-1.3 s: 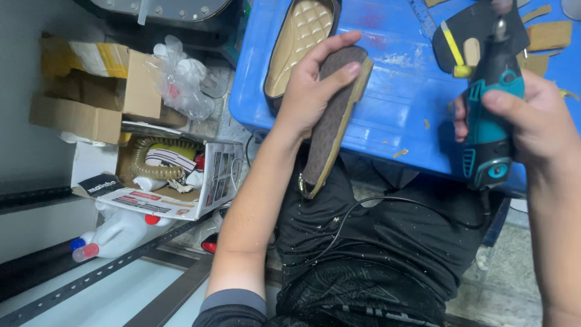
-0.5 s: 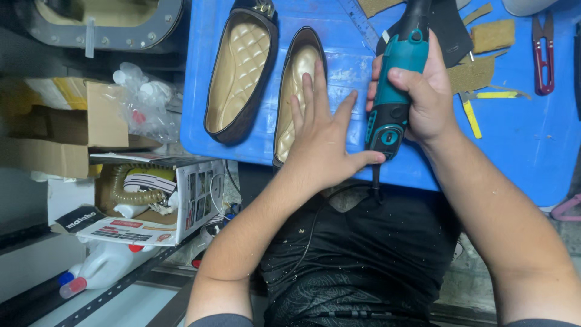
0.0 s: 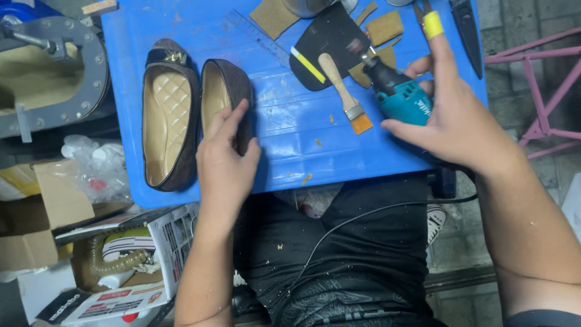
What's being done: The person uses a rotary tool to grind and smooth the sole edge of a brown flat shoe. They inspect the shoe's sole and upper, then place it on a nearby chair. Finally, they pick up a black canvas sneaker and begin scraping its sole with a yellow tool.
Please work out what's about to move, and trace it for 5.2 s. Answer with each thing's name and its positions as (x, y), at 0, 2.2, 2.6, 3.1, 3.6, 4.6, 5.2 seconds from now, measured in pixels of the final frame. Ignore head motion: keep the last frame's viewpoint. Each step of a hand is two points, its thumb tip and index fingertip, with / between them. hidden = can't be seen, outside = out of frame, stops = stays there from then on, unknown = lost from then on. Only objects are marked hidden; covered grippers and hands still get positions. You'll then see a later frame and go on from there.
brown flat shoe with quilted gold insole: (227, 114) (252, 139) (252, 139) (257, 147) (306, 104) (317, 115) (314, 119)
teal Makita rotary tool: (404, 98) (435, 124) stops
left hand: (255, 144)/(245, 104) (102, 144)/(76, 142) (54, 132)/(24, 125) (220, 109)/(152, 67) (251, 62)/(214, 3) (228, 50)/(215, 32) (235, 77)/(220, 6)
right hand: (389, 131)/(431, 29) (509, 52)/outside (470, 90)/(520, 35) (243, 100)/(227, 56) (273, 102)/(261, 60) (270, 116)/(281, 30) (284, 96)/(266, 48)

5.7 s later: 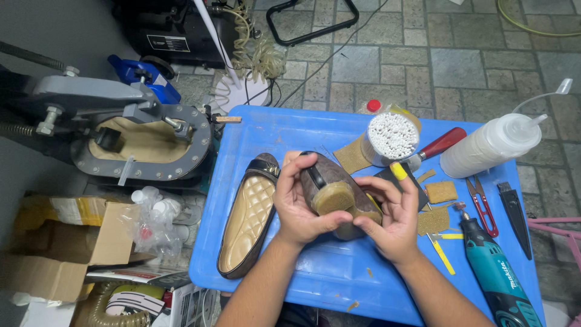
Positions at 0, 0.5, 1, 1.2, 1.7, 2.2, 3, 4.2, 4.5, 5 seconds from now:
brown flat shoe with quilted gold insole: (338, 193) (326, 195) (363, 187) (374, 182) (371, 182) (371, 181) (371, 173) (355, 167) stops
left hand: (350, 217)/(314, 159) (361, 225)/(318, 190) (382, 226)/(358, 181) (387, 217)/(363, 162) (371, 204)/(378, 157) (378, 206)/(380, 160) (380, 196)/(378, 154) (372, 191)/(373, 150) (370, 187)/(383, 154) (368, 195)/(376, 150)
right hand: (355, 222)/(394, 170) (344, 219)/(374, 167) (407, 210)/(409, 167) (417, 206)/(425, 164) (393, 217)/(447, 169) (415, 213)/(450, 174) (434, 187)/(473, 169) (408, 179)/(461, 175) (416, 179)/(463, 182) (439, 174)/(460, 179)

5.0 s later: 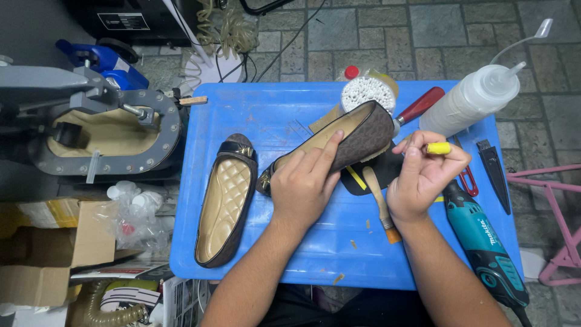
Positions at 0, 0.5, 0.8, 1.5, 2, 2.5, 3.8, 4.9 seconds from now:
brown flat shoe with quilted gold insole: (332, 147) (342, 145) (336, 139) (340, 142) (315, 126) (333, 134) (348, 127) (350, 143)
left hand: (339, 176)/(339, 128) (349, 173)/(348, 130) (346, 169)/(351, 138) (324, 163)/(341, 131) (305, 149)/(325, 120) (337, 158)/(310, 116) (320, 150)/(256, 121) (338, 160)/(336, 156)
right hand: (408, 147)/(428, 150) (368, 161)/(408, 129) (354, 166)/(405, 126) (381, 173)/(418, 131) (344, 175)/(382, 127) (382, 150)/(400, 122) (411, 152)/(437, 129) (381, 167)/(409, 132)

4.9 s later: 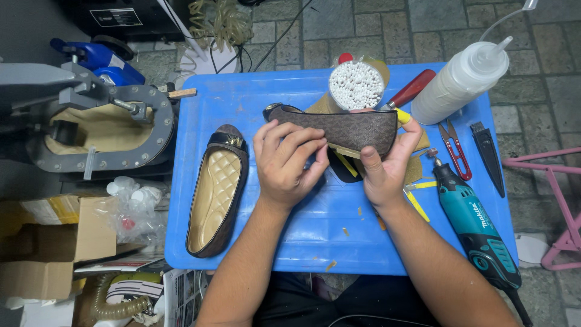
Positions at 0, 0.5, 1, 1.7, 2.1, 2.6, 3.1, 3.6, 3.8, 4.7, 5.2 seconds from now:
brown flat shoe with quilted gold insole: (336, 129) (335, 131) (340, 129) (331, 138) (327, 140) (333, 133) (321, 125) (292, 153) (278, 163) (275, 169) (273, 180)
brown flat shoe with quilted gold insole: (217, 192) (217, 192) (217, 192) (217, 192) (217, 192) (217, 192) (217, 192) (221, 199) (213, 190) (321, 145) (290, 133)
left hand: (324, 147)/(320, 143) (313, 142)/(306, 137) (324, 148)/(319, 143) (316, 154)/(309, 150) (313, 157)/(306, 153) (275, 133)/(248, 112) (261, 127)/(226, 95) (211, 219)/(215, 202) (222, 214)/(224, 196) (295, 166)/(295, 144) (282, 130)/(276, 108)
right hand: (367, 152)/(396, 116) (373, 150)/(394, 115) (372, 153)/(401, 120) (345, 174)/(388, 127) (354, 170)/(388, 125) (412, 144)/(409, 111) (358, 157)/(382, 115) (309, 195)/(334, 135) (301, 216)/(307, 161) (351, 191)/(349, 134) (339, 162)/(382, 125)

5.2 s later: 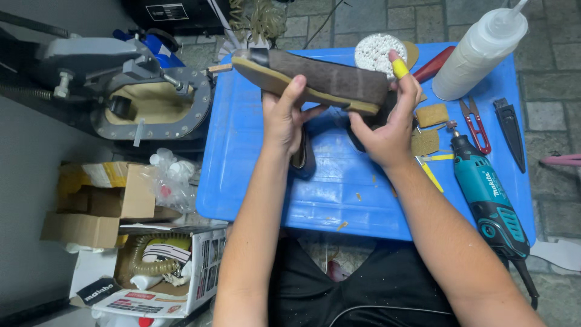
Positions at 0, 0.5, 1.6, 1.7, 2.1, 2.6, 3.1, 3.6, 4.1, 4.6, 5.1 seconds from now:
brown flat shoe with quilted gold insole: (310, 82) (341, 64) (336, 72) (336, 70) (336, 75) (346, 72) (328, 90) (324, 91) (317, 91) (314, 92) (321, 99)
left hand: (303, 81)/(299, 67) (280, 68)/(285, 51) (277, 79)/(276, 69) (277, 78)/(266, 59) (305, 90)/(257, 50) (274, 75)/(275, 75) (248, 71)/(262, 85) (246, 71)/(262, 78) (244, 69)/(262, 73) (240, 72)/(253, 72) (266, 89)/(260, 73)
right hand: (355, 118)/(396, 73) (383, 92)/(425, 59) (401, 86)/(431, 70) (404, 86)/(430, 70) (380, 96)/(425, 78) (394, 92)/(435, 70) (376, 112)/(417, 75) (383, 108)/(406, 81) (380, 108)/(401, 87) (385, 102)/(399, 81) (402, 90)/(401, 76)

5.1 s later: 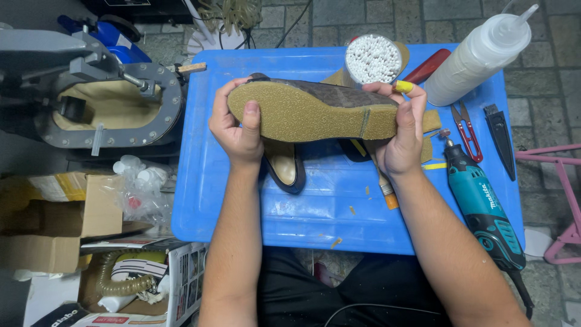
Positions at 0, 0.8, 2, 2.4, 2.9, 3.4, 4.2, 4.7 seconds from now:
brown flat shoe with quilted gold insole: (283, 162) (283, 162) (220, 168) (214, 172) (214, 172) (214, 172) (214, 172) (205, 171)
brown flat shoe with quilted gold insole: (313, 109) (320, 99) (277, 128) stops
left hand: (253, 102)/(245, 82) (278, 104)/(246, 65) (214, 147)/(191, 127) (297, 158)/(282, 124) (300, 166)/(283, 111) (306, 169)/(273, 89) (281, 145)/(265, 110) (253, 186)/(229, 120)
right hand: (403, 103)/(399, 86) (412, 100)/(406, 89) (300, 178)/(315, 141) (324, 147)/(331, 129) (321, 150)/(330, 127) (318, 155)/(326, 129) (315, 162)/(324, 132) (303, 161)/(279, 118)

